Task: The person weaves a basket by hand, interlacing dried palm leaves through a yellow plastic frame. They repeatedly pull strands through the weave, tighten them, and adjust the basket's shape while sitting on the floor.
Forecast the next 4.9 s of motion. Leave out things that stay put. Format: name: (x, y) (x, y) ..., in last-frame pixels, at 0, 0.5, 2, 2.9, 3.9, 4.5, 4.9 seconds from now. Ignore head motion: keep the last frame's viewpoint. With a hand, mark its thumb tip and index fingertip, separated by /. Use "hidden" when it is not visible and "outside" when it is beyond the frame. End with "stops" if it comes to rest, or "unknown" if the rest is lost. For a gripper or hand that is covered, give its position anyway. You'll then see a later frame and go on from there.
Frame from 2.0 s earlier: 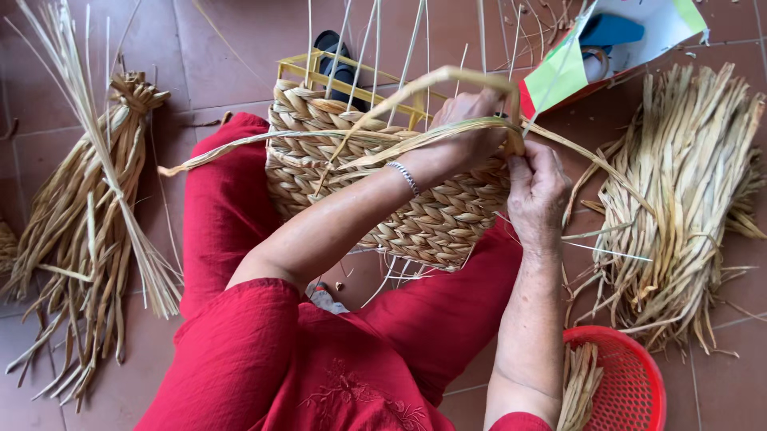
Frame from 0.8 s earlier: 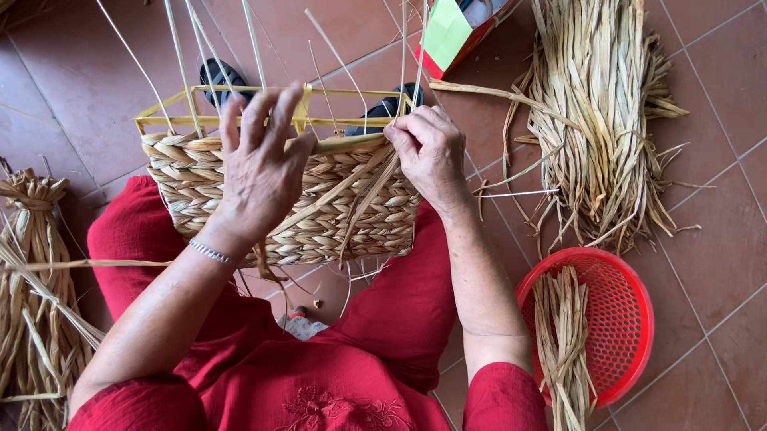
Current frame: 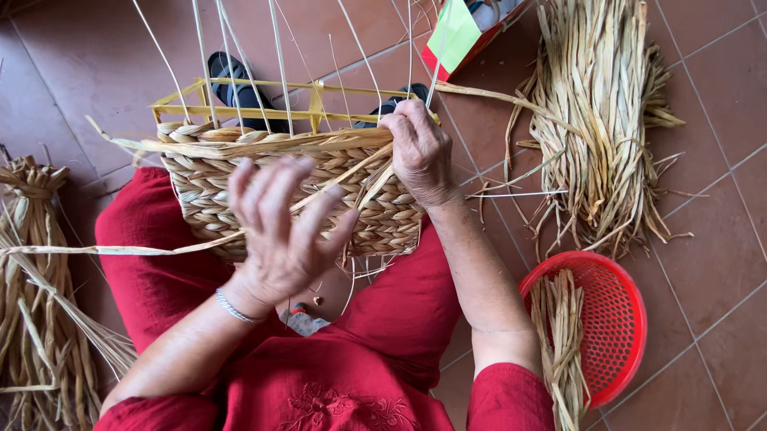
woven basket with yellow frame: (295, 180) (297, 176) (307, 162) (312, 160) (297, 156) (299, 157) (310, 154)
left hand: (355, 211)/(342, 185) (322, 168)/(328, 152) (322, 133)/(318, 120) (318, 143)/(303, 145) (267, 133)/(247, 131) (300, 172)/(300, 166) (348, 178)/(369, 151)
right hand: (396, 125)/(385, 119) (398, 140)/(389, 119) (388, 104)/(391, 104) (402, 94)/(400, 81) (386, 86)/(400, 70) (380, 114)/(368, 100) (381, 100)/(384, 91)

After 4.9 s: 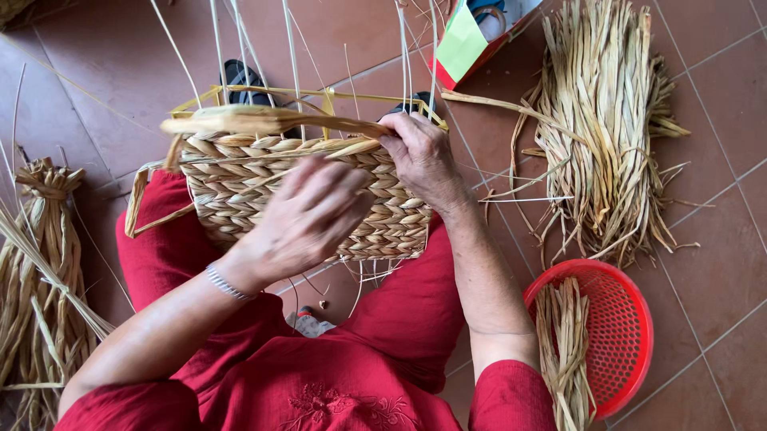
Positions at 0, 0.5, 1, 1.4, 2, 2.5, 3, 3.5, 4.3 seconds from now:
woven basket with yellow frame: (309, 186) (305, 184) (306, 180) (305, 179) (310, 177) stops
left hand: (346, 214)/(366, 190) (352, 127)/(348, 128) (303, 136)/(303, 99) (280, 169)/(271, 171) (342, 185)/(335, 156) (327, 167)/(338, 138) (322, 79)/(314, 83) (290, 102)/(314, 109) (283, 157)/(286, 126)
right hand: (381, 134)/(383, 126) (384, 124)/(380, 114) (365, 132)/(370, 128) (364, 111)/(375, 115) (374, 115)/(358, 103) (361, 113)/(369, 106) (362, 108)/(367, 102) (353, 106)/(360, 98) (349, 107)/(361, 110)

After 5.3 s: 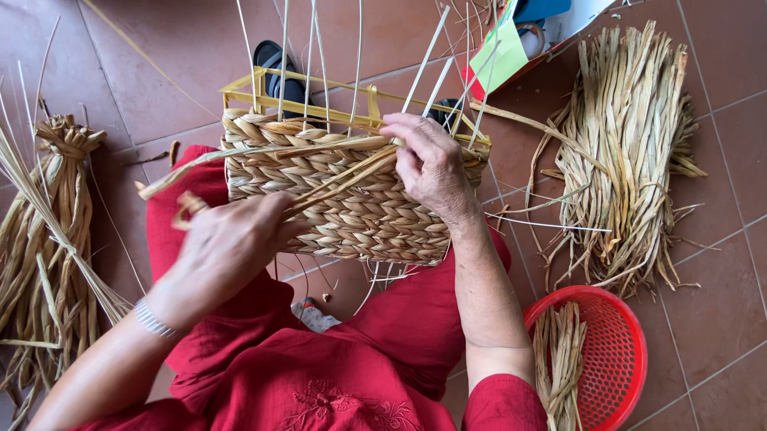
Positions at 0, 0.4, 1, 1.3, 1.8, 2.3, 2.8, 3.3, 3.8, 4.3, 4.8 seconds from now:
woven basket with yellow frame: (348, 186) (345, 186) (343, 187) (342, 188) (348, 191) (339, 198) (338, 198) (330, 193) (337, 188) (337, 182) (339, 182)
left hand: (295, 223)/(281, 209) (200, 192)/(201, 179) (367, 177)/(383, 145) (361, 182)/(375, 158) (358, 94)/(346, 90) (352, 157)/(358, 165) (317, 120)/(295, 114) (226, 77)/(212, 61) (331, 118)/(321, 114) (299, 110)/(283, 119) (292, 122)/(292, 111)
right hand: (405, 144)/(388, 126) (383, 160)/(375, 139) (386, 177)/(383, 157) (384, 177)/(382, 162) (362, 180)/(378, 178) (363, 192)/(370, 173) (388, 166)/(395, 156) (373, 159)/(368, 141) (361, 118)/(374, 102) (423, 139)/(420, 129) (422, 144)/(418, 138)

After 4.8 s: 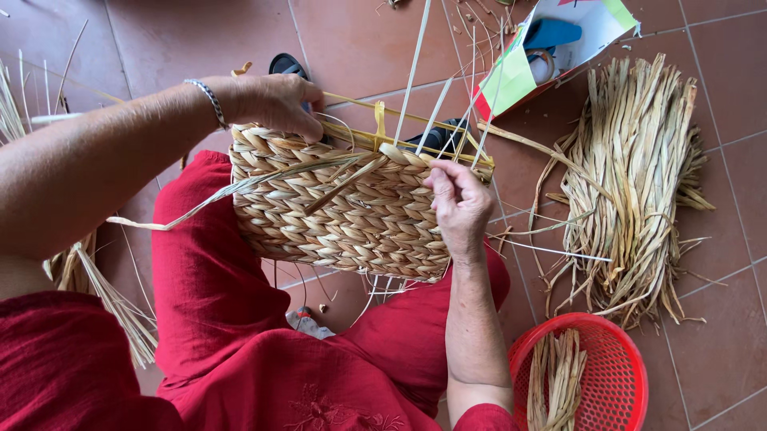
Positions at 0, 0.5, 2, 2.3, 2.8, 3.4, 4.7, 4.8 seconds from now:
woven basket with yellow frame: (354, 201) (363, 197) (368, 201) (376, 203) (385, 198) stops
left hand: (312, 141)/(312, 130) (316, 144)/(323, 134) (308, 170)/(308, 160) (331, 180)/(347, 159) (349, 219)/(349, 186) (302, 160)/(315, 186) (364, 133)/(349, 123) (354, 137)/(343, 125)
right hand: (436, 170)/(433, 164) (373, 114)/(361, 98) (487, 144)/(475, 137) (528, 142)/(523, 118) (361, 216)/(357, 196) (408, 152)/(408, 139) (408, 143)/(412, 137) (407, 146)/(412, 139)

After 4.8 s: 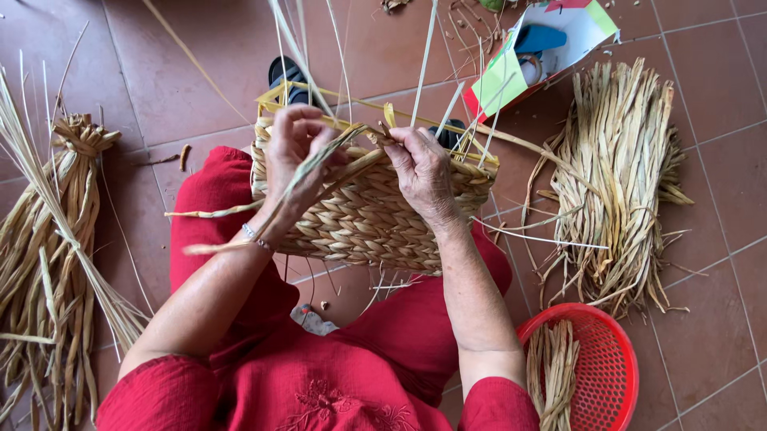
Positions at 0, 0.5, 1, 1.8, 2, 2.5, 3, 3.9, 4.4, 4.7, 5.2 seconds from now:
woven basket with yellow frame: (367, 189) (372, 192) (375, 195) (369, 195) (364, 196) (376, 191) (374, 189) (376, 183) (373, 187) (378, 174) (390, 157)
bundle of thin pale reeds: (69, 235) (69, 235) (69, 235) (69, 235) (69, 235) (69, 235) (69, 235) (69, 235) (69, 235) (69, 235) (60, 220)
left hand: (337, 134)/(325, 122) (339, 166)/(341, 166) (337, 155)/(345, 131) (316, 206)/(327, 185) (285, 184)/(304, 160) (351, 146)/(348, 130) (338, 145)/(349, 149) (293, 183)/(299, 174) (247, 128)/(232, 127) (92, 157)/(88, 152) (97, 224)/(86, 223)
right hand: (387, 142)/(392, 135) (381, 139)/(384, 130) (377, 148)/(382, 147) (384, 145)/(380, 131) (369, 173)/(367, 148) (382, 141)/(383, 133) (373, 130)/(376, 121) (365, 118)/(372, 122) (365, 116)/(374, 113) (392, 112)/(404, 96) (430, 84)/(438, 80)

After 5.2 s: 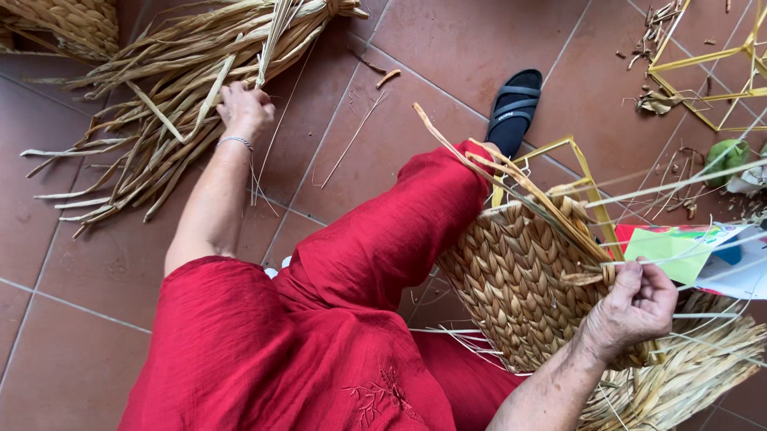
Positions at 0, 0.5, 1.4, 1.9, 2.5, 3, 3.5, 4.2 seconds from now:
woven basket with yellow frame: (545, 275) (555, 282) (511, 235) stops
bundle of thin pale reeds: (261, 78) (311, 93) hidden hidden hidden hidden hidden (424, 74)
long dried palm strand: hidden hidden hidden hidden outside (466, 409) (463, 332) (422, 73)
second dried palm strand: hidden hidden hidden hidden outside (436, 425) outside hidden
left hand: (280, 103)/(272, 92) (297, 108)/(312, 96) unknown
right hand: (636, 262)/(644, 264) (660, 276)/(666, 276) outside outside outside outside outside (480, 280)/(469, 267)

